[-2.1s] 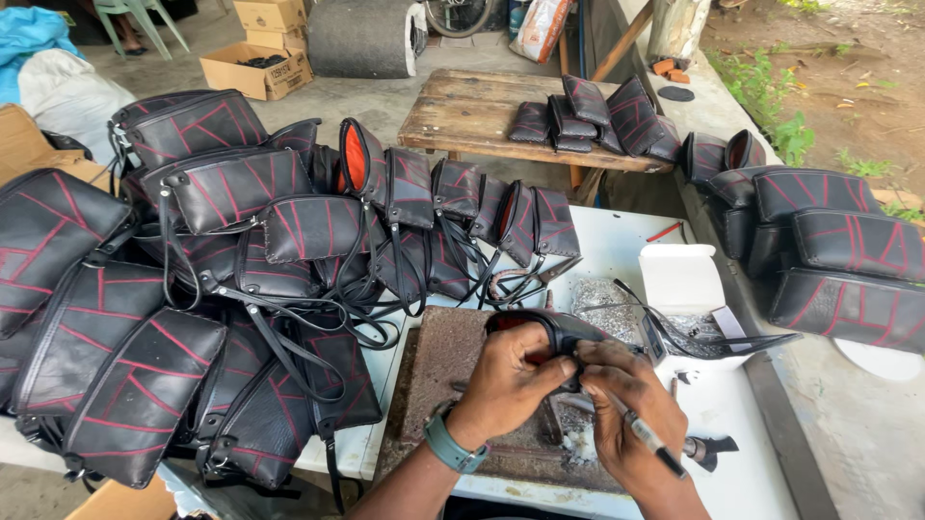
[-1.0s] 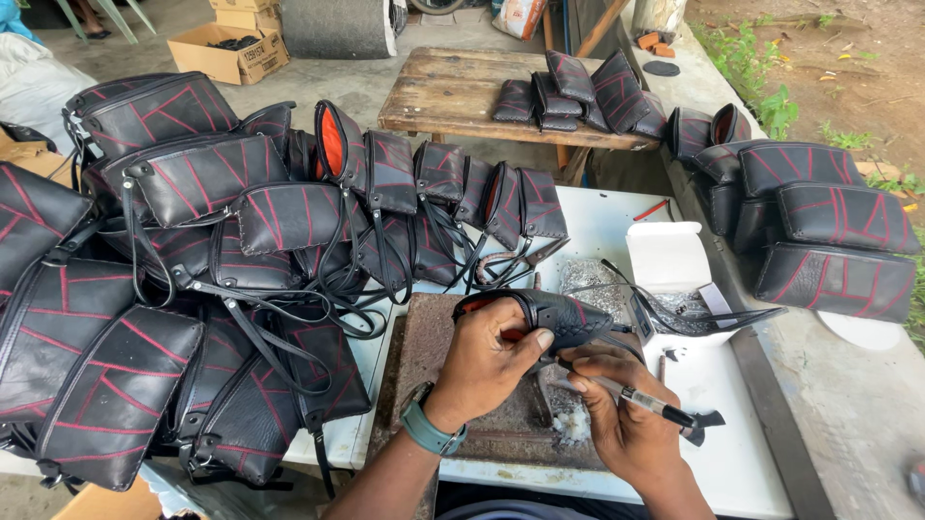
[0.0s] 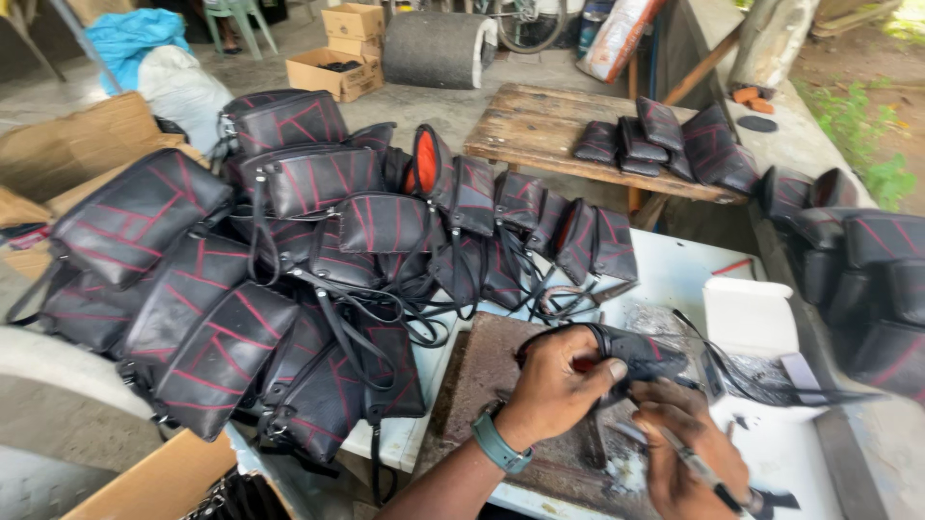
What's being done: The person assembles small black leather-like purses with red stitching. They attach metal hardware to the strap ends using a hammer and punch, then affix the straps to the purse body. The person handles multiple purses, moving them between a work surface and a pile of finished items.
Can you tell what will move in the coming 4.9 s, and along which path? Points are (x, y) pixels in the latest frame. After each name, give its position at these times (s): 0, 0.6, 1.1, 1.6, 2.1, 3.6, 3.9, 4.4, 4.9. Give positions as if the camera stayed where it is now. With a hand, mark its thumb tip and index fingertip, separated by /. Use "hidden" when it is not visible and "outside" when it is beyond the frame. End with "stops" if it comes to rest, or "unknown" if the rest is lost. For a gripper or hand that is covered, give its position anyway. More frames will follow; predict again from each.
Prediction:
black purse with red stitching: (614, 351) (570, 332) (587, 351) (631, 344) (665, 424) outside outside (430, 516) outside
marker pen with black cap: (694, 462) (631, 358) (773, 295) (742, 327) stops
thin metal hole punch: (730, 430) (730, 430) (730, 430) (730, 430) (730, 430) (535, 349) (515, 376) (491, 398) (489, 393)
short dark metal rivet setter: hidden hidden hidden (528, 393) (528, 393) (528, 393) (528, 393) (512, 418) (509, 424)
left hand: (617, 366)/(613, 357) (606, 389)/(596, 380) (596, 377)/(600, 366) (616, 341)/(620, 343) (685, 403)/(694, 402) (543, 348)/(536, 351) (519, 367)/(516, 375) (495, 386)/(492, 395) (500, 387)/(489, 391)
right hand: (630, 411)/(642, 408) (621, 388)/(633, 368) (767, 323)/(781, 328) (687, 425)/(698, 358) (682, 491)/(665, 449) outside outside outside outside

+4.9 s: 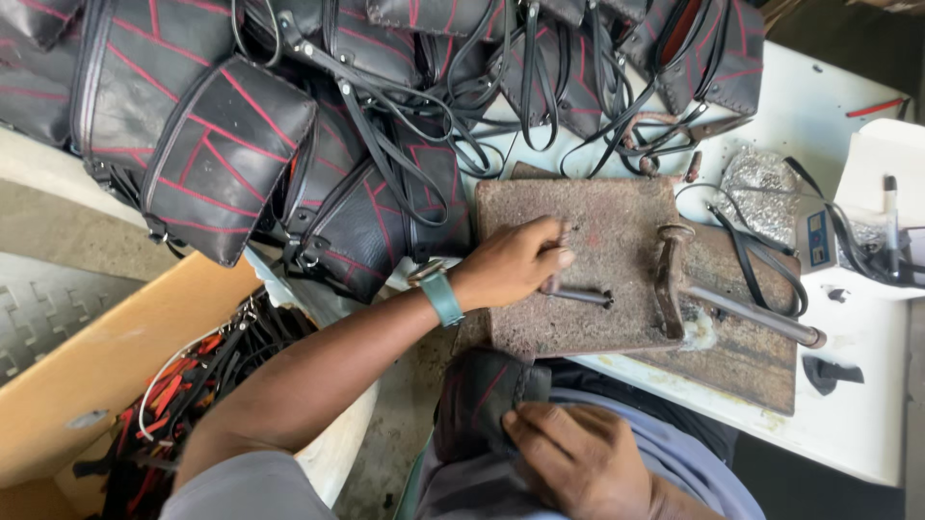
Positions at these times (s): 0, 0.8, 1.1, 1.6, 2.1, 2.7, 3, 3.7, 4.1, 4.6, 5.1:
black purse with red stitching: (488, 403) (495, 397) (497, 405) (502, 398) (501, 410) (503, 405) (497, 417) (499, 426) (493, 413) (491, 365) (502, 362)
thin metal hole punch: (556, 257) (579, 200) (577, 196) (484, 193) (455, 187) (480, 279) (450, 239) (437, 228) (461, 247) (443, 278) (455, 320)
short dark metal rivet setter: (578, 295) (567, 290) (566, 285) (573, 284) (573, 284) (573, 284) (573, 284) (573, 284) (571, 293) (562, 314) (565, 301)
left hand: (572, 252)/(555, 254) (590, 195)/(575, 189) (587, 191)/(573, 187) (495, 212)/(482, 196) (458, 181)/(452, 184) (493, 279)/(490, 265) (459, 235)/(447, 236) (452, 223)/(447, 242) (507, 273)/(476, 278) (473, 300)/(446, 306) (489, 349)/(479, 328)
right hand: (526, 467)/(508, 418) (516, 451)/(519, 421) (513, 455)/(522, 425) (516, 450)/(524, 423) (516, 461)/(530, 439) (515, 451)/(534, 423) (529, 466)/(527, 447) (528, 496)/(527, 462) (520, 476)/(512, 436) (522, 415)/(500, 388) (524, 406)/(504, 378)

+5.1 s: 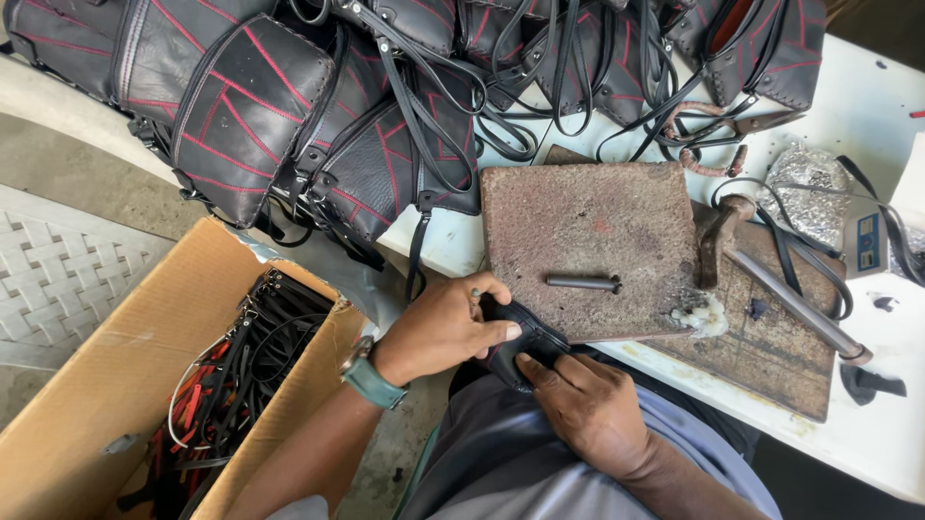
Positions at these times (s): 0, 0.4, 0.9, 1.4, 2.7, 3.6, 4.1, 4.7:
thin metal hole punch: (476, 300) (472, 287) (471, 284) (457, 281) (496, 282) (501, 282) (503, 281) (525, 300)
claw hammer with metal handle: (773, 283) (773, 283) (773, 283) (773, 283) (773, 283) (773, 283) (768, 271) (721, 235)
left hand: (508, 330)/(499, 310) (508, 314)/(500, 303) (509, 308)/(501, 303) (501, 307)/(494, 302) (510, 299)/(510, 287) (514, 310)/(506, 290) (517, 309)/(508, 292) (528, 323)/(524, 305)
right hand: (541, 388)/(521, 358) (531, 401)/(531, 354) (554, 424)/(543, 368) (565, 416)/(535, 350) (565, 396)/(519, 329) (704, 311)/(709, 300) (782, 305)/(803, 290) (671, 277)/(698, 268)

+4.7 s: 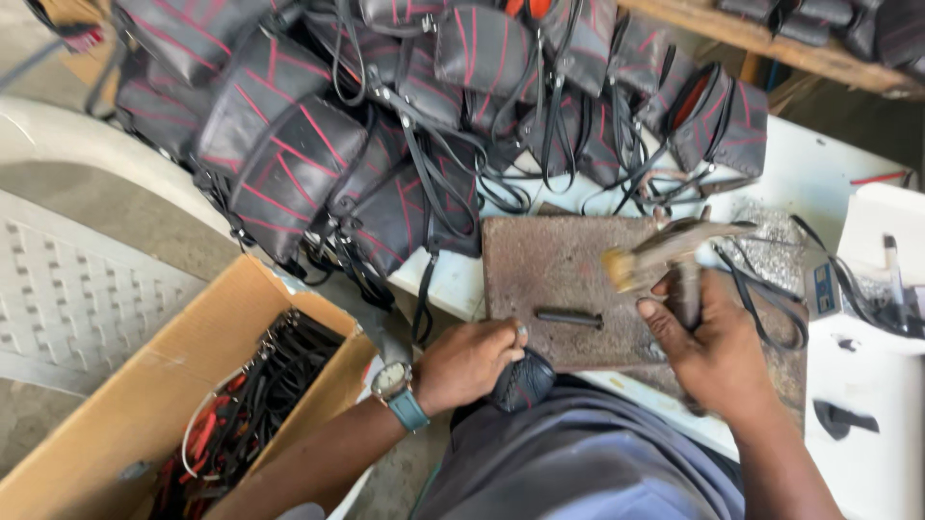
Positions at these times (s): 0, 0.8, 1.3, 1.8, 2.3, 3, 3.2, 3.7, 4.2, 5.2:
black purse with red stitching: (522, 380) (523, 379) (523, 378) (516, 379) (502, 365) (509, 367) (507, 366) (507, 364) (507, 364) (505, 382)
thin metal hole punch: (517, 334) (526, 338) (517, 341) (490, 324) (516, 400) (495, 378) (494, 376) (492, 375) (491, 376) (504, 336)
claw hammer with metal handle: (682, 274) (841, 281) (742, 311) (736, 329) stops
left hand: (520, 355)/(516, 338) (521, 356)/(522, 333) (516, 354)/(522, 339) (514, 338)/(492, 330) (492, 425)/(499, 401) (482, 400)/(501, 374) (488, 400)/(500, 374) (488, 399)/(499, 371) (487, 399)/(498, 372) (513, 343)/(515, 335)
right hand: (645, 313)/(669, 305) (712, 305)/(736, 262) (733, 320)/(739, 289) (560, 414)/(575, 357) (530, 380)/(547, 367) (573, 352)/(568, 338) (591, 398)/(578, 373) (575, 435)/(538, 382) (558, 422)/(525, 361) (574, 418)/(531, 361)

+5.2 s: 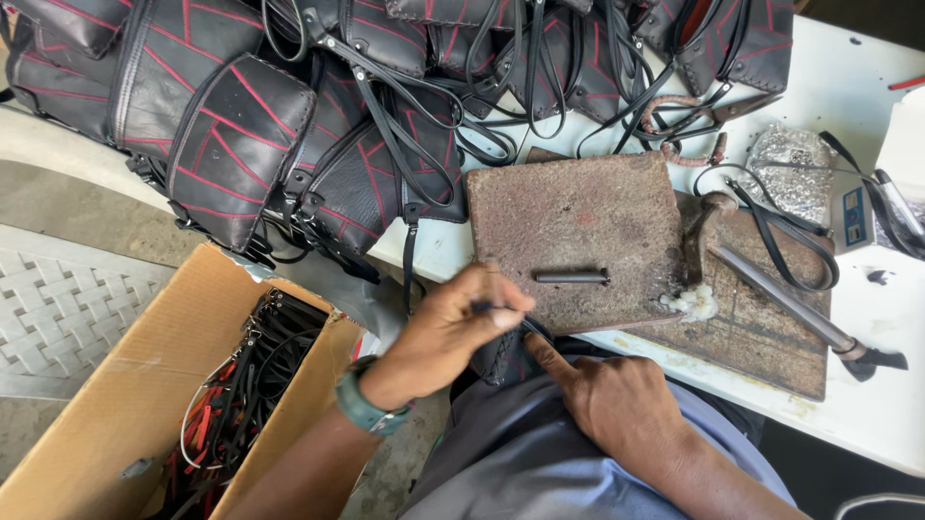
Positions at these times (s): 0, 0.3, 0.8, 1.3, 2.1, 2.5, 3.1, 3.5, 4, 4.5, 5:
black purse with red stitching: (506, 352) (510, 351) (510, 355) (519, 356) (525, 359) (523, 356) (531, 356) (518, 359) (512, 359) (500, 370) (634, 206)
thin metal hole punch: (499, 308) (511, 288) (507, 291) (525, 306) (542, 311) (533, 311) (539, 322) (524, 295) (605, 262) (866, 285) hidden
claw hammer with metal handle: (756, 276) (756, 276) (756, 276) (745, 278) (787, 200) (845, 172) (780, 290) (817, 335) (793, 309) stops
left hand: (509, 314)/(510, 306) (527, 312)/(519, 309) (530, 317)/(517, 312) (536, 333)/(520, 319) (537, 336)/(534, 321) (535, 335)/(523, 328) (529, 332)/(531, 325) (539, 321)/(516, 315) (521, 350)/(523, 301) (475, 382)/(503, 362) (609, 250)/(658, 222)
right hand: (580, 383)/(531, 328) (585, 388)/(533, 328) (582, 390)/(530, 328) (742, 300)/(760, 267) (751, 245)/(773, 217) (817, 236)/(860, 224) (779, 308)/(783, 268) (716, 315)/(744, 259) (588, 260)/(581, 259) (835, 279)/(860, 273) (770, 162)/(774, 171)

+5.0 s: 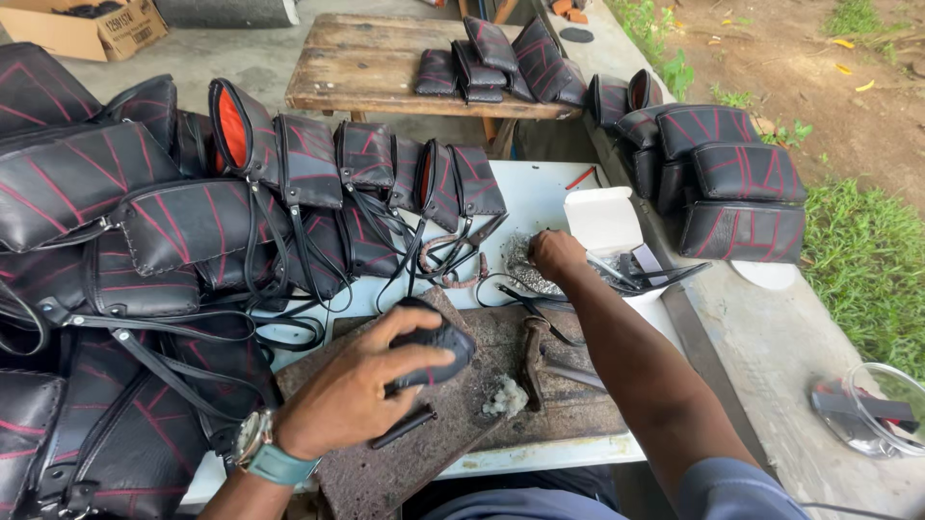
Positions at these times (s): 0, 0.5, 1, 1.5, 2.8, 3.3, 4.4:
black purse with red stitching: (426, 347) (396, 355) (421, 361) (442, 335) (413, 342) (416, 360) (453, 327)
left hand: (421, 391)/(448, 355) (399, 369)/(373, 317) (426, 353)/(402, 331) (442, 328)/(418, 305) (421, 337)/(395, 314) (422, 347)/(402, 319) (458, 324)/(439, 298)
right hand: (537, 247)/(543, 252) (541, 254)/(549, 256) (550, 252)/(547, 254) (551, 233)/(560, 216) (554, 253)/(551, 255) (553, 250)/(552, 261) (558, 244)/(551, 236)

